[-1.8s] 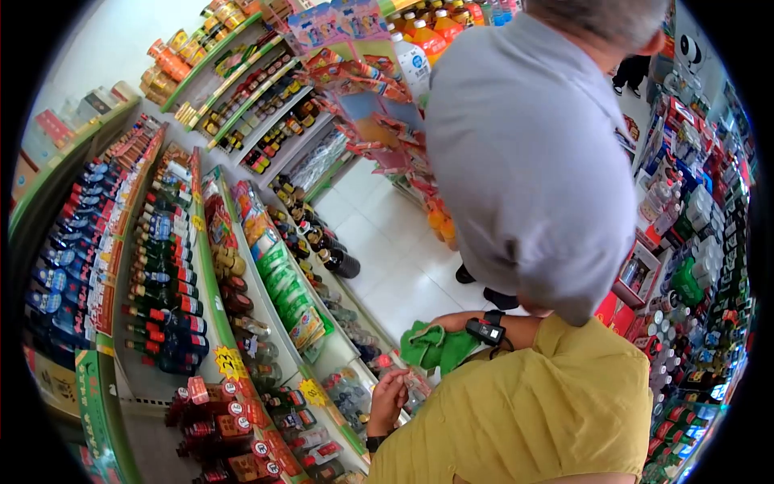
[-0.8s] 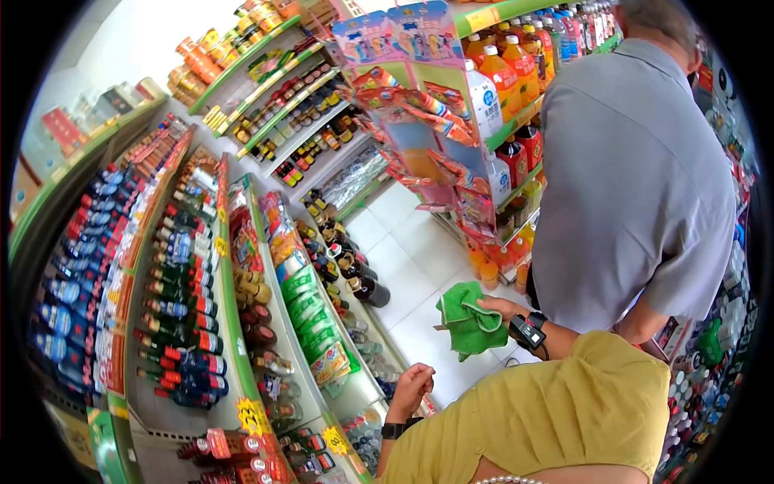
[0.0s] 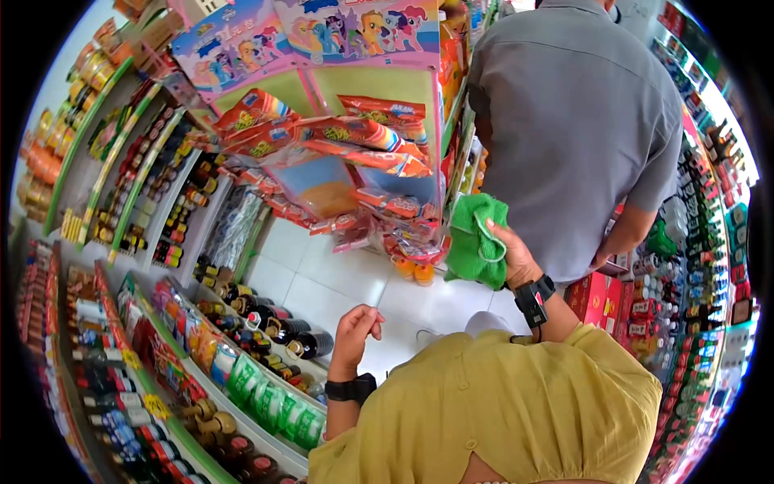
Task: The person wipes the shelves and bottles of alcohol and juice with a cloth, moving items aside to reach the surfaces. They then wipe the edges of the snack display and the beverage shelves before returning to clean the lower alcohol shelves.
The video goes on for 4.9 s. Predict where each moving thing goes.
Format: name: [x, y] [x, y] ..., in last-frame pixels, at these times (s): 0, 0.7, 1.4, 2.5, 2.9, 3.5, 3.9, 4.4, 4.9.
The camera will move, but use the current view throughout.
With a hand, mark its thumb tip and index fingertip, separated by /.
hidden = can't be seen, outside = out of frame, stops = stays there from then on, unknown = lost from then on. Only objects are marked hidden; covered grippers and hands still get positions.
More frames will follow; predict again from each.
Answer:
green cleaning cloth: [476, 240] [511, 83] outside outside outside outside outside outside outside
left hand: [373, 310]/[380, 321] [361, 200]/[354, 192] outside [433, 4]/outside outside outside outside stops
right hand: [487, 222]/[471, 216] [507, 83]/[504, 66] [466, 7]/outside [473, 3]/outside [471, 1]/outside outside outside [491, 26]/outside [485, 5]/outside

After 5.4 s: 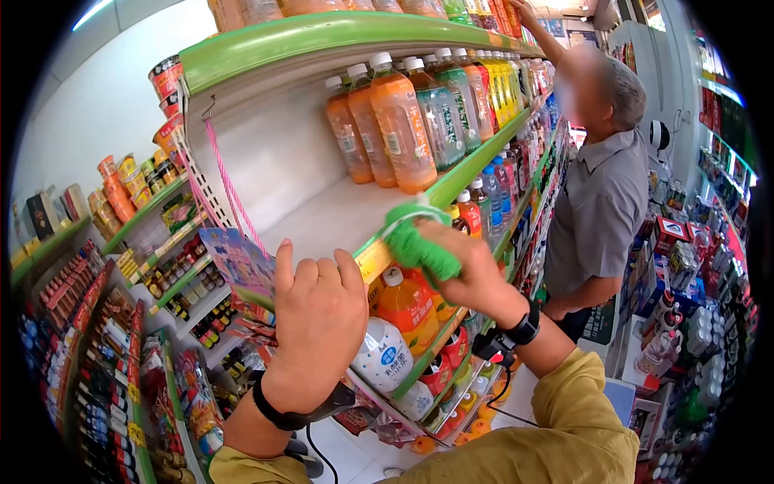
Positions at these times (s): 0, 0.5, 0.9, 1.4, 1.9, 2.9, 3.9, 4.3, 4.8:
green cleaning cloth: [417, 240] [423, 235] [428, 228] [407, 254] [469, 198] [466, 213] [311, 229] [291, 218] [305, 208]
left hand: [349, 282]/[340, 258] [358, 289]/[344, 257] [359, 288]/[347, 255] [358, 289]/[347, 255] [358, 289]/[345, 256] [349, 293]/[340, 267] [246, 421]/[240, 414] [228, 404]/[222, 395] [211, 410]/[206, 402]
right hand: [433, 271]/[416, 234] [439, 259]/[423, 228] [441, 256]/[430, 221] [424, 277]/[406, 243] [476, 207]/[471, 182] [465, 200]/[460, 172] [328, 256]/[305, 241] [294, 244]/[290, 235] [305, 228]/[300, 213]

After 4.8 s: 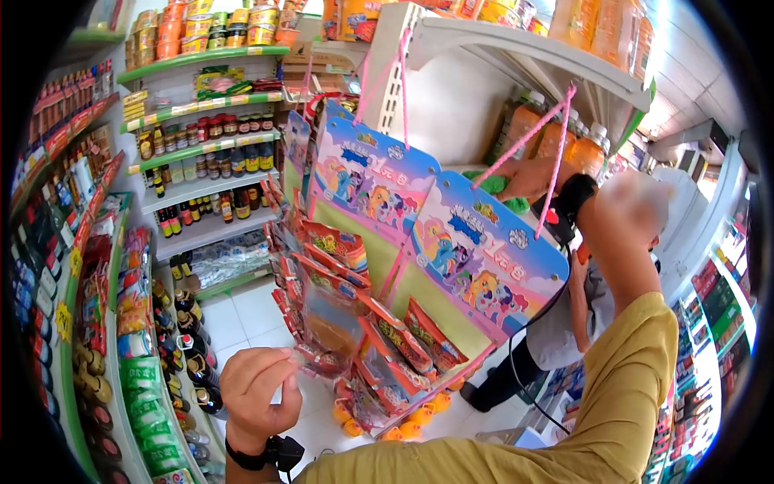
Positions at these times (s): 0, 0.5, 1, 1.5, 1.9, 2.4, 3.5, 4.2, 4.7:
green cleaning cloth: [496, 188] [541, 193] [623, 266] [601, 433] [599, 481] outside hidden hidden hidden
left hand: [288, 375]/[291, 364] [285, 379]/[290, 369] [317, 390]/[326, 381] [346, 482]/[351, 478] outside outside outside outside outside
right hand: [494, 207]/[474, 184] [552, 195]/[539, 171] [654, 236]/[653, 207] [624, 440]/[625, 421] [610, 481]/[606, 472] outside unknown

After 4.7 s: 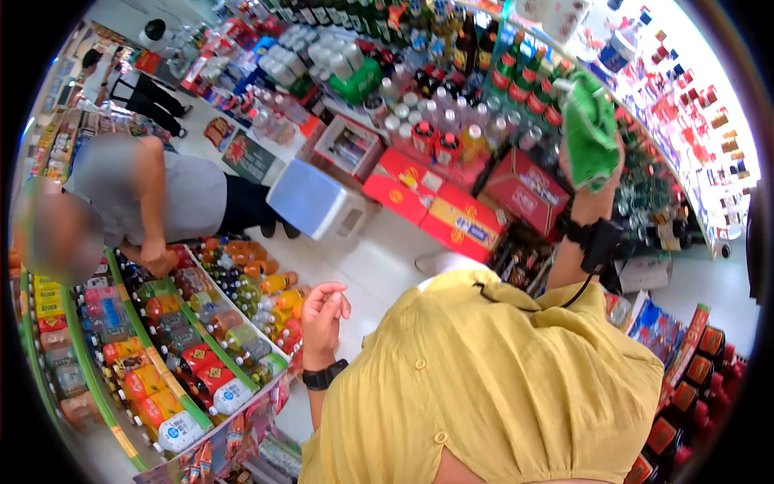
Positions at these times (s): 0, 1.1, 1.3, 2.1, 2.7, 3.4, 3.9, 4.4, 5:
green cleaning cloth: [589, 131] [648, 207] [645, 181] [635, 107] [594, 73] [613, 95] [489, 112] [427, 239] [436, 239]
left hand: [338, 294]/[342, 287] [385, 309]/[388, 314] [407, 280]/[409, 288] [480, 219]/[482, 221] [482, 226]/[483, 227] [482, 228]/[484, 227] [438, 228]/[434, 216] [419, 236]/[418, 221] [422, 236]/[431, 223]
right hand: [611, 124]/[595, 106] [671, 218]/[660, 197] [670, 191]/[661, 171] [631, 111]/[639, 106] [586, 77]/[595, 65] [610, 98]/[617, 89] [490, 110]/[483, 101] [491, 188]/[471, 171] [612, 105]/[617, 94]

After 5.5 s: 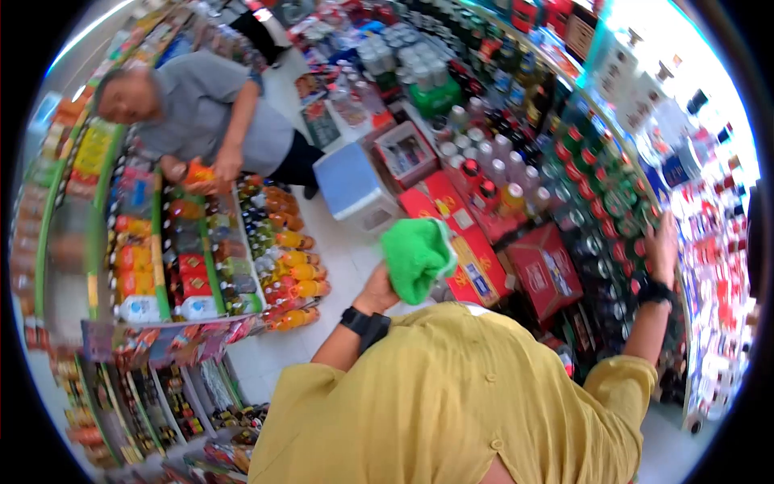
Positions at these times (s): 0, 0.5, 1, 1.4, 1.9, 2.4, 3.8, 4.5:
green cleaning cloth: [417, 258] [433, 239] [372, 119] [524, 104] [543, 104] [544, 43] [512, 87] [562, 185]
left hand: [400, 253]/[420, 246] [429, 226]/[445, 215] [360, 101]/[374, 87] [530, 82]/[536, 80] [544, 84]/[554, 92] [549, 43]/[538, 30] [505, 85]/[495, 65] [536, 187]/[564, 148]

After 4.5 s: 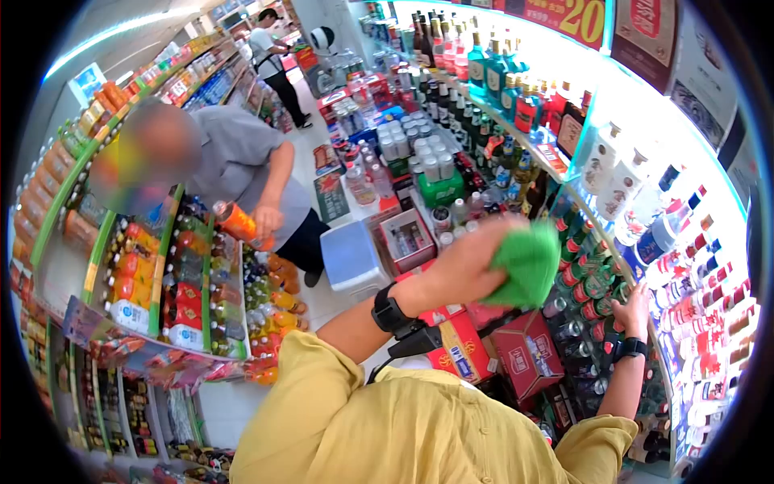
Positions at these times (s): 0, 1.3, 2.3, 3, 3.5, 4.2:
green cleaning cloth: [525, 263] [439, 327] [431, 313] [422, 302] [423, 299] [429, 305]
left hand: [505, 265]/[527, 234] [441, 321]/[446, 321] [432, 306]/[437, 307] [427, 295]/[433, 301] [425, 288]/[433, 292] [425, 289]/[437, 297]

